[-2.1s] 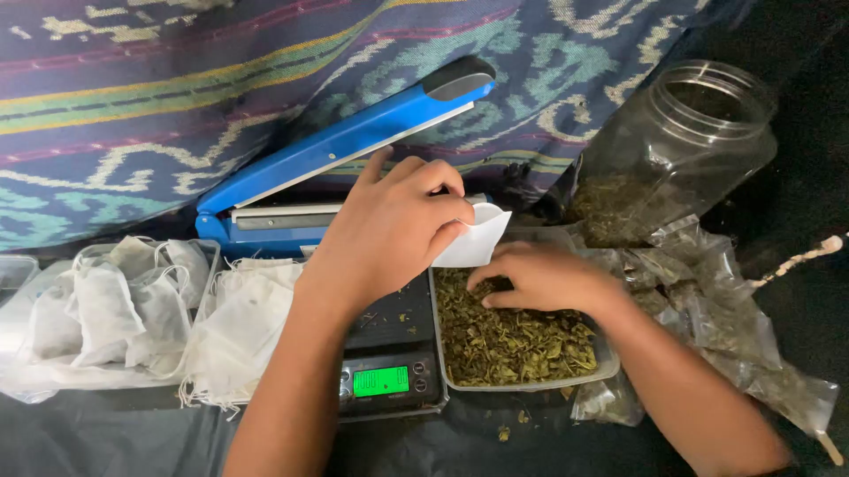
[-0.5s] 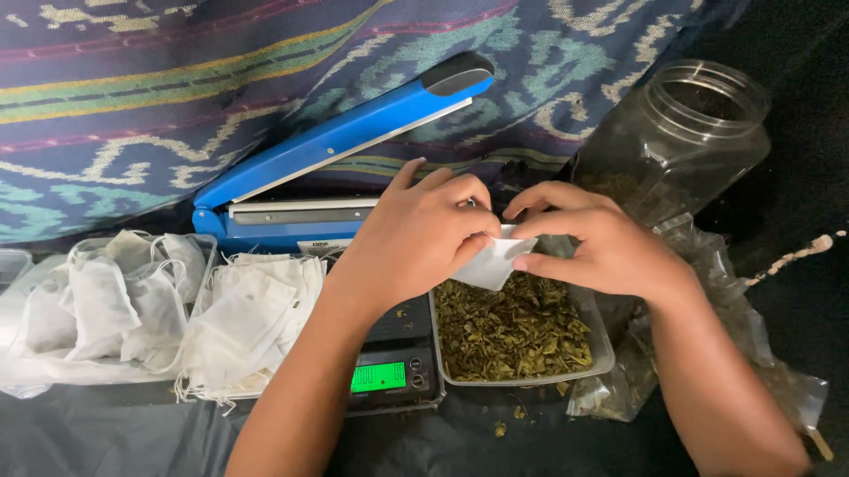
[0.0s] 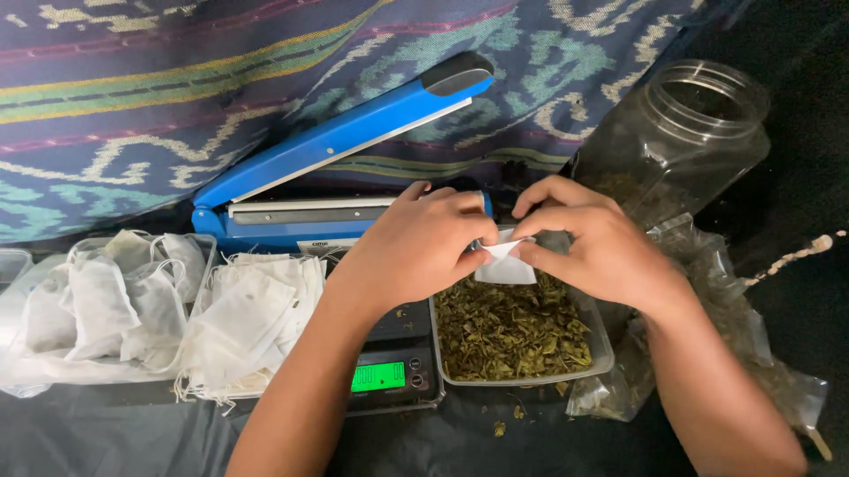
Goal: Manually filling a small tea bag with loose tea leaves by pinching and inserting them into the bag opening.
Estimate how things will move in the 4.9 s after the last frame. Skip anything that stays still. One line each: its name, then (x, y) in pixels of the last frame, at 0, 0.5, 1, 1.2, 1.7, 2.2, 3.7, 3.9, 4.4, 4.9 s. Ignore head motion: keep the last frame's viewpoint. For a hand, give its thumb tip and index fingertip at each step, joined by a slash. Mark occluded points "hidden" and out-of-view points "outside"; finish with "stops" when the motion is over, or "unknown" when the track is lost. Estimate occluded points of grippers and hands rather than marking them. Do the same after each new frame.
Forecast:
small white tea bag: (505, 261) (481, 232) (482, 254) (468, 255) (494, 267) (486, 261) (462, 244) (464, 256) (479, 272) (477, 233)
left hand: (483, 250)/(477, 253) (457, 210)/(461, 228) (460, 226)/(458, 248) (452, 223)/(452, 246) (473, 236)/(471, 260) (473, 235)/(472, 258) (447, 223)/(445, 239) (452, 226)/(450, 240) (473, 241)/(468, 251) (460, 198)/(464, 214)
right hand: (519, 248)/(514, 242) (527, 243)/(512, 196) (486, 279)/(484, 244) (486, 283)/(483, 261) (526, 238)/(514, 233) (524, 237)/(512, 207) (498, 271)/(492, 266) (512, 248)/(504, 241) (518, 247)/(492, 209) (513, 297)/(504, 285)

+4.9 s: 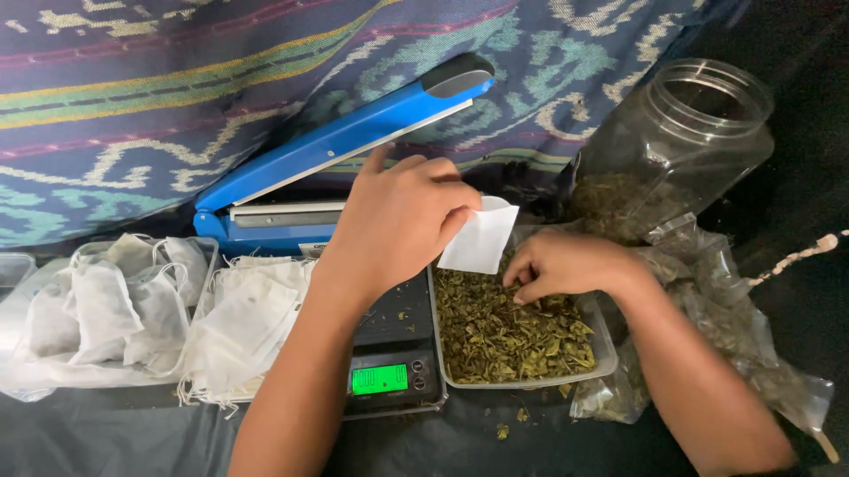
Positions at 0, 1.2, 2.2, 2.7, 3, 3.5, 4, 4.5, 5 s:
small white tea bag: (480, 237) (484, 289) (482, 263) (488, 265) (488, 284) (501, 276) (513, 275) (450, 236) (452, 253)
left hand: (464, 202)/(468, 218) (472, 249)/(463, 260) (472, 237)/(466, 249) (481, 237)/(473, 247) (475, 246)/(468, 258) (489, 250)/(485, 256) (487, 245)/(484, 257) (436, 207)/(440, 214) (438, 215)/(444, 228)
right hand: (517, 300)/(508, 288) (515, 266)/(503, 265) (543, 233)/(525, 223) (523, 245)/(510, 218) (517, 261)/(502, 262) (523, 249)/(517, 246) (521, 248)/(521, 246) (492, 280)/(477, 255) (471, 306)/(466, 279)

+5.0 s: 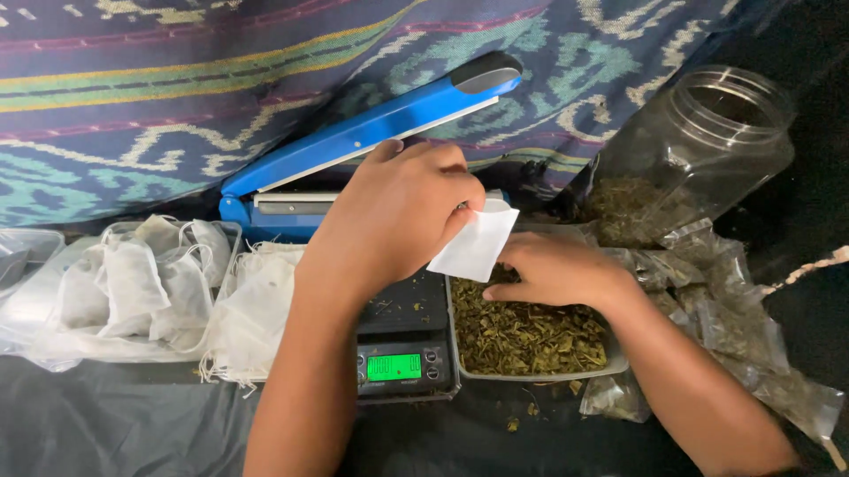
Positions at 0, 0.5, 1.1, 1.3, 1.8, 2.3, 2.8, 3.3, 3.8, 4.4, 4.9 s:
small white tea bag: (476, 242) (474, 242) (505, 256) (503, 257) (504, 259) (500, 279) (481, 238) (487, 238) (507, 256) (501, 257) (472, 244)
left hand: (464, 205)/(469, 218) (462, 211)/(468, 226) (497, 229)/(494, 247) (499, 227)/(495, 242) (499, 229)/(496, 239) (494, 242)/(488, 245) (475, 214)/(469, 221) (482, 215)/(471, 226) (505, 238)/(495, 245) (501, 231)/(496, 235) (476, 213)/(468, 218)
right hand: (487, 298)/(482, 273) (490, 300)/(513, 288) (545, 227)/(539, 212) (541, 232)/(521, 214) (525, 245)/(516, 241) (525, 265)/(499, 266) (532, 280)/(515, 253) (528, 281)/(543, 273) (547, 222)/(536, 205) (543, 241)/(526, 214) (510, 278)/(494, 252)

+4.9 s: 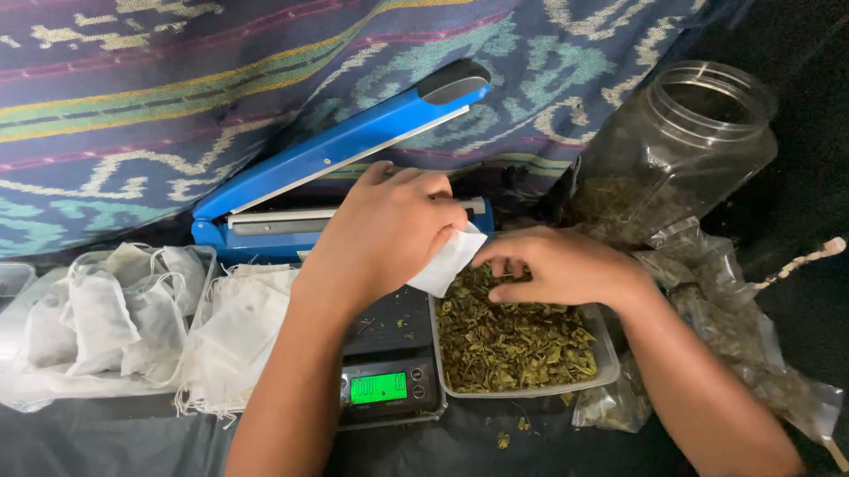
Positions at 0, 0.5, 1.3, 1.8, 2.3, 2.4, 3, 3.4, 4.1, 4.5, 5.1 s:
small white tea bag: (448, 260) (461, 257) (476, 276) (459, 258) (459, 263) (459, 257) (465, 264) (473, 279) (454, 274) (451, 272) (477, 276)
pinch of dried tea leaves: hidden hidden hidden hidden hidden hidden (522, 235) (498, 243) hidden hidden hidden
left hand: (450, 227)/(443, 233) (457, 229)/(449, 238) (476, 248)/(467, 254) (456, 231)/(448, 241) (454, 233)/(446, 240) (452, 232)/(446, 242) (460, 234)/(454, 254) (473, 240)/(471, 263) (454, 232)/(446, 260) (449, 225)/(441, 257) (472, 248)/(471, 270)
right hand: (491, 291)/(475, 264) (498, 297)/(495, 296) (524, 238)/(505, 214) (479, 325)/(460, 283) (470, 355)/(447, 312) (476, 351)/(455, 319) (519, 249)/(512, 238) (510, 245)/(495, 215) (512, 265)/(505, 253) (508, 285)/(510, 285) (518, 245)/(513, 232)

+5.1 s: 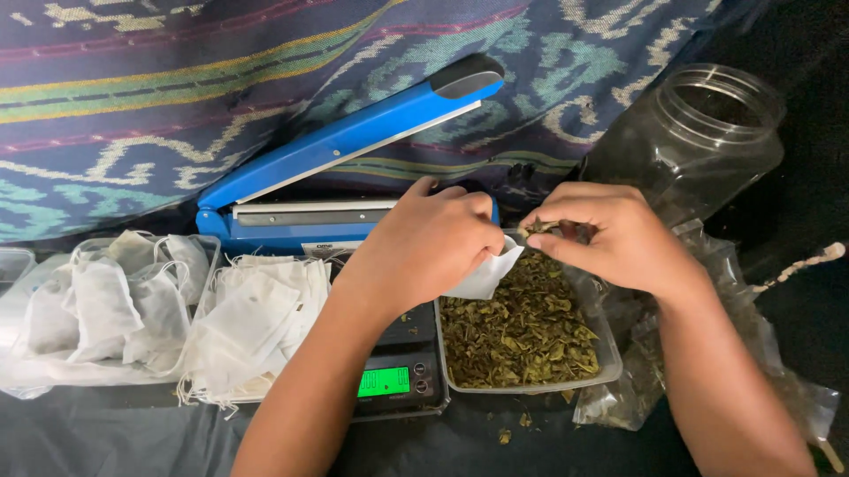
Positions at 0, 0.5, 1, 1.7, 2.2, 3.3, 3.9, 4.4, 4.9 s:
small white tea bag: (486, 272) (488, 273) (480, 270) (494, 250) (481, 267) (507, 223) (525, 243) (521, 237) (526, 245)
pinch of dried tea leaves: (537, 229) (518, 235) (518, 239) hidden hidden hidden hidden hidden hidden
left hand: (482, 243)/(480, 265) (484, 241)/(480, 264) (484, 233)/(481, 240) (481, 220)/(491, 215) (485, 224)/(489, 219) (509, 238)/(502, 213) (523, 256)/(519, 245) (517, 266)/(513, 248) (518, 272)/(519, 251)
right hand: (529, 242)/(524, 228) (521, 246)/(510, 216) (511, 256)/(502, 241) (534, 223)/(514, 214) (498, 265)/(487, 238) (535, 236)/(521, 197) (542, 260)/(518, 234) (562, 253)/(539, 229) (542, 261)/(530, 234)

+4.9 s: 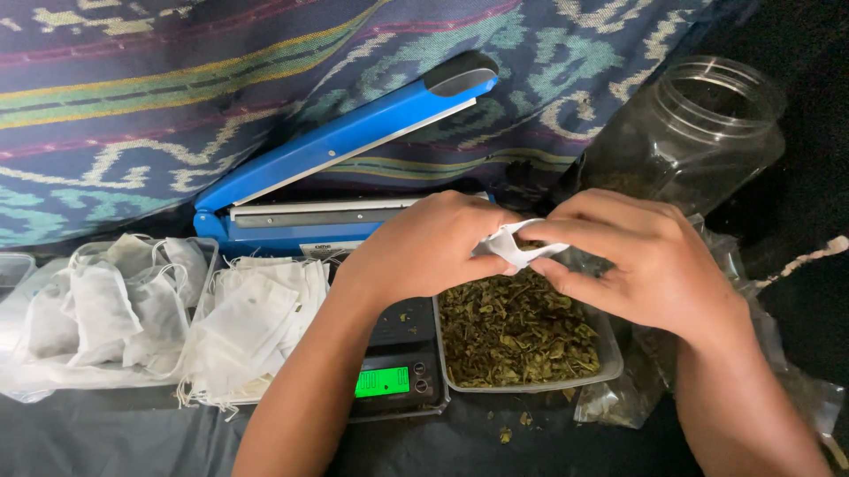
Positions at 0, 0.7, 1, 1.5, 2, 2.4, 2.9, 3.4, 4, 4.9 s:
small white tea bag: (521, 244) (521, 246) (516, 252) (511, 253) (515, 243) (515, 244) (508, 260) (506, 256) (499, 272) (452, 244)
left hand: (513, 271)/(515, 249) (515, 272)/(525, 248) (513, 270)/(499, 261) (517, 290)/(531, 242) (509, 269)/(513, 251) (513, 274)/(505, 254) (503, 285)/(474, 267) (485, 252)/(523, 192) (480, 243)/(477, 262) (441, 216)/(429, 246)
right hand: (537, 260)/(525, 233) (540, 258)/(530, 240) (541, 278)/(515, 254) (540, 259)/(529, 247) (541, 265)/(523, 246) (535, 271)/(527, 241) (528, 289)/(514, 262) (539, 263)/(520, 253) (534, 268)/(527, 257) (488, 308)/(474, 284)

